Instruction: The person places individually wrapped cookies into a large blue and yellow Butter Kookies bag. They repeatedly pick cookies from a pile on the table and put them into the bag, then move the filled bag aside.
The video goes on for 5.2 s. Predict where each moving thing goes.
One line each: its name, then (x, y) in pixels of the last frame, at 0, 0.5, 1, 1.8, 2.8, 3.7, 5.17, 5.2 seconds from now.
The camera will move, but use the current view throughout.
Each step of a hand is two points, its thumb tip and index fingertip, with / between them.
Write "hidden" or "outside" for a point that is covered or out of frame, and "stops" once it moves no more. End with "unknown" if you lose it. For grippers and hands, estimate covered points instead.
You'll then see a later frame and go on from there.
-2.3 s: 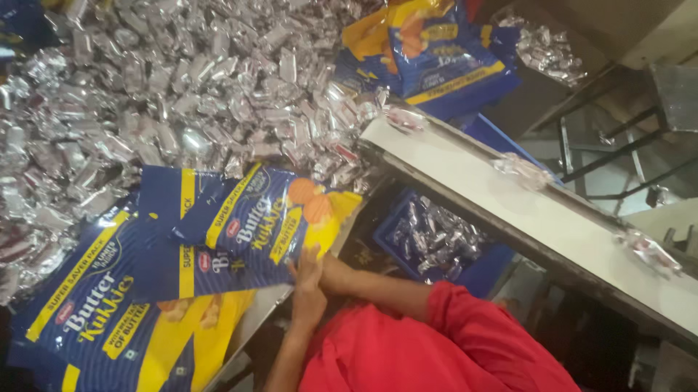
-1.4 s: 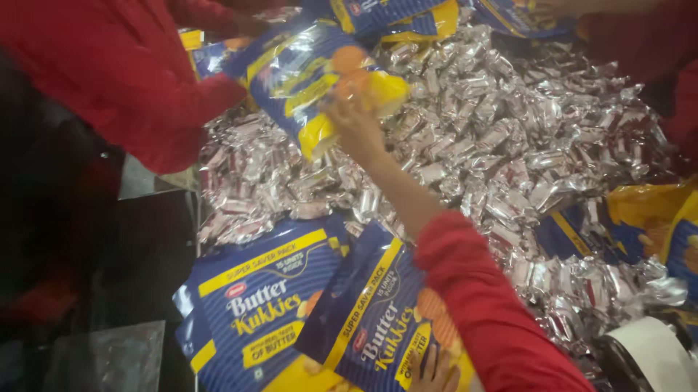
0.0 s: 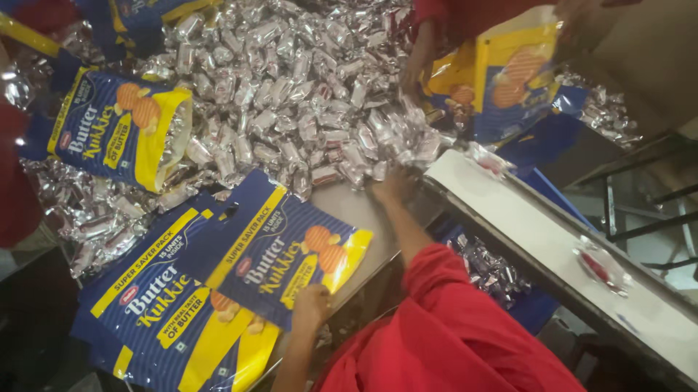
blue and yellow cookie bag: (278, 253) (290, 255) (269, 257) (309, 235) (389, 261) (391, 246) (320, 229) (326, 236)
handful of silver wrapped cookies: (384, 172) (399, 178) (386, 228) hidden hidden hidden hidden hidden
left hand: (323, 298)/(322, 298) (325, 303)/(320, 303) (332, 287)/(335, 278) (346, 308)/(369, 268) (357, 291)/(363, 280) (358, 281)/(368, 238) (384, 306)/(397, 274) (383, 307)/(393, 276)
right hand: (370, 179)/(398, 157) (380, 201)/(396, 172) (407, 259)/(388, 228) (343, 298)/(327, 271) (441, 309)/(412, 299) (439, 340)/(412, 298) (335, 302)/(340, 264) (333, 301)/(338, 264)

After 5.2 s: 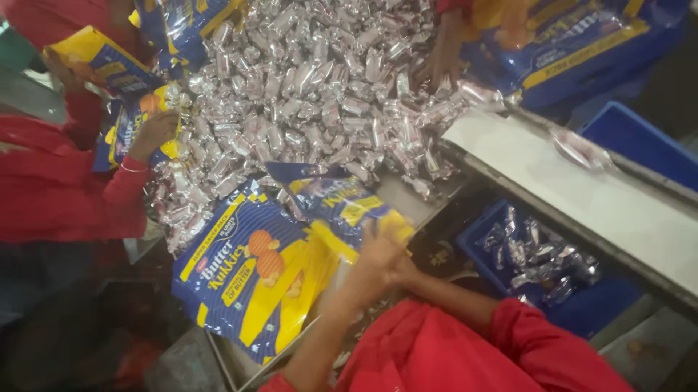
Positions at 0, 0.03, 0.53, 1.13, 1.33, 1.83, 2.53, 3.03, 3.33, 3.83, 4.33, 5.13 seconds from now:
blue and yellow cookie bag: (344, 207) (350, 213) (343, 212) (356, 213) (361, 214) (372, 225) (361, 202) (346, 206) (352, 206) (357, 205) (354, 203) (374, 211)
silver wrapped cookie: hidden hidden hidden hidden hidden hidden outside (523, 154) hidden hidden hidden hidden
silver wrapped cookie: hidden hidden hidden hidden hidden hidden hidden (603, 155) (603, 155) (603, 155) (540, 164) hidden
left hand: (405, 270)/(411, 239) (404, 272)/(409, 241) (334, 260)/(334, 220) (353, 275)/(362, 250) (374, 280)/(378, 255) (370, 290)/(378, 263) (365, 249)/(363, 225) (349, 254)/(345, 216) (372, 276)/(374, 243) (374, 269)/(376, 231) (364, 262)/(365, 222) (393, 279)/(401, 257)
right hand: (370, 273)/(371, 237) (369, 272)/(369, 238) (374, 276)/(353, 246) (339, 258)/(331, 243) (358, 254)/(350, 240) (365, 262)/(359, 246) (528, 143)/(561, 105) (516, 182)/(533, 147) (381, 243)/(372, 215) (555, 147)/(568, 106) (526, 194)/(529, 156) (373, 256)/(368, 240)

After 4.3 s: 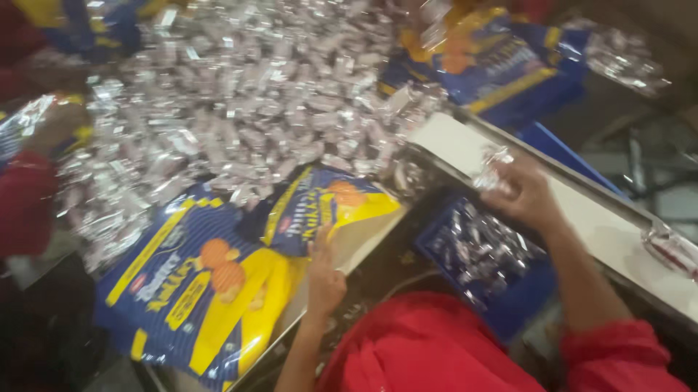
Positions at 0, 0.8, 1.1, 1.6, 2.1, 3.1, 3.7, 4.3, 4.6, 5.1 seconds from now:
blue and yellow cookie bag: (322, 209) (337, 218) (319, 212) (318, 213) (339, 205) (331, 212) (326, 203) (316, 214) (322, 209) (334, 203)
silver wrapped cookie: hidden (554, 181) (554, 181) (366, 234) hidden hidden hidden hidden hidden hidden
silver wrapped cookie: hidden hidden hidden hidden hidden hidden (459, 91) (403, 188) hidden hidden
left hand: (332, 270)/(333, 229) (361, 287)/(369, 264) (334, 283)/(343, 252) (333, 268)/(332, 230) (339, 273)/(345, 249) (341, 275)/(347, 261) (349, 268)/(350, 233) (338, 272)/(338, 235) (345, 272)/(347, 246) (353, 266)/(358, 241)
right hand: (486, 197)/(487, 163) (337, 265)/(331, 248) (403, 230)/(397, 220) (378, 248)/(379, 232) (372, 262)/(363, 250) (358, 252)/(352, 230) (445, 118)/(467, 83) (407, 217)/(410, 200) (325, 257)/(319, 237) (515, 175)/(518, 155)

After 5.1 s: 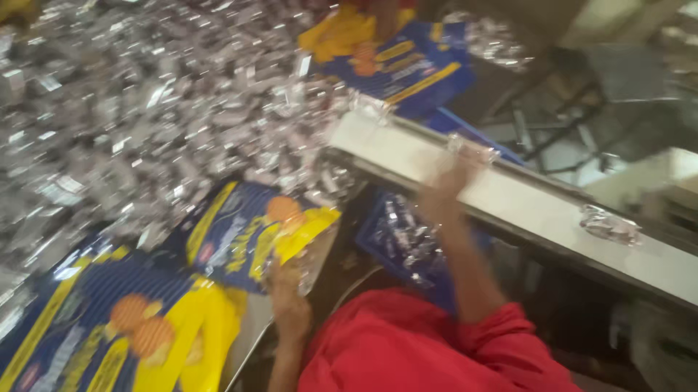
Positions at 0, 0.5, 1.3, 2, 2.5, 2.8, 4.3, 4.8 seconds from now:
blue and yellow cookie bag: (256, 234) (238, 251) (86, 256) outside stops
blue and yellow cookie bag: (93, 338) (93, 338) (93, 338) (184, 263) (222, 251) (217, 280) (183, 294) (184, 312)
silver wrapped cookie: (471, 150) (297, 273) hidden hidden hidden hidden hidden hidden
silver wrapped cookie: hidden hidden hidden hidden (452, 154) (355, 117) hidden hidden
handful of silver wrapped cookies: hidden hidden hidden hidden hidden hidden (270, 217) (255, 211)
left hand: (294, 292)/(293, 265) (288, 299)/(277, 267) (132, 337)/(115, 308) (251, 266)/(223, 244) (285, 288)/(259, 255) (271, 332)/(263, 330) (215, 375)/(220, 360) (206, 364)/(199, 336)
right hand: (426, 170)/(424, 152) (314, 264)/(309, 259) (141, 238)/(112, 198) (132, 232)/(109, 231) (393, 185)/(387, 173) (364, 140)/(362, 107) (277, 250)/(265, 204) (258, 229)/(259, 190)

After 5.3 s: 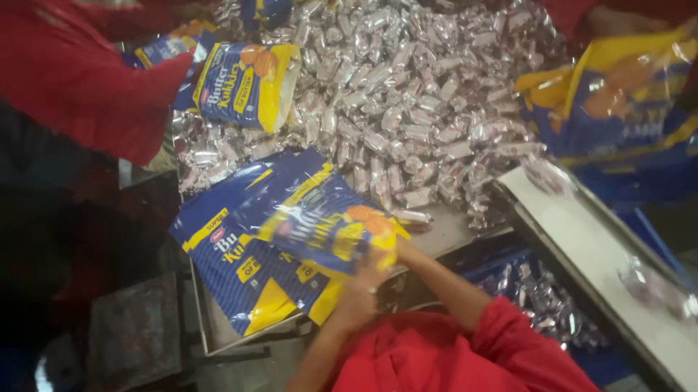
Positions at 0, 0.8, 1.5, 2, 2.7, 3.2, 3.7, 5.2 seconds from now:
blue and yellow cookie bag: (327, 223) (410, 272) (382, 157) (370, 217) (377, 218) (371, 224) (378, 216) (412, 229)
silver wrapped cookie: hidden hidden hidden hidden (672, 320) (672, 320) (596, 210) hidden
left hand: (367, 282)/(383, 253) (386, 340)/(416, 318) (370, 195)/(375, 168) (391, 283)/(406, 258) (370, 290)/(388, 259) (349, 250)/(367, 206) (378, 272)/(391, 225) (412, 288)/(443, 265)
right hand: (348, 253)/(337, 232) (400, 308)/(399, 283) (372, 185)/(375, 165) (368, 232)/(368, 212) (375, 226)/(372, 203) (384, 230)/(375, 208) (538, 233)/(549, 234) (394, 250)/(385, 237)

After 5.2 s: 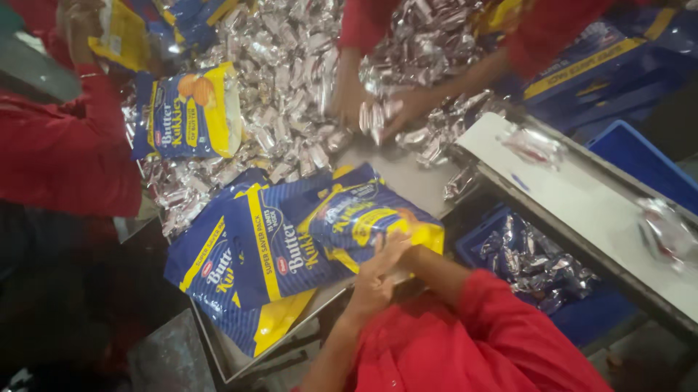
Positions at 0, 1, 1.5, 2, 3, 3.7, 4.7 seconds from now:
blue and yellow cookie bag: (365, 220) (376, 206) (369, 181) (367, 203) (374, 197) (381, 191) (351, 206)
silver wrapped cookie: hidden (528, 142) (518, 133) (456, 197) hidden hidden hidden
left hand: (385, 277)/(405, 247) (376, 274)/(385, 245) (361, 224)/(366, 198) (362, 247)/(366, 221) (372, 254)/(377, 219) (375, 257)/(383, 233) (348, 259)/(351, 222)
right hand: (360, 243)/(351, 232) (358, 243)/(349, 230) (506, 161)/(516, 127) (458, 222)/(463, 194) (548, 208)/(559, 184) (361, 254)/(347, 227) (355, 234)/(352, 226)

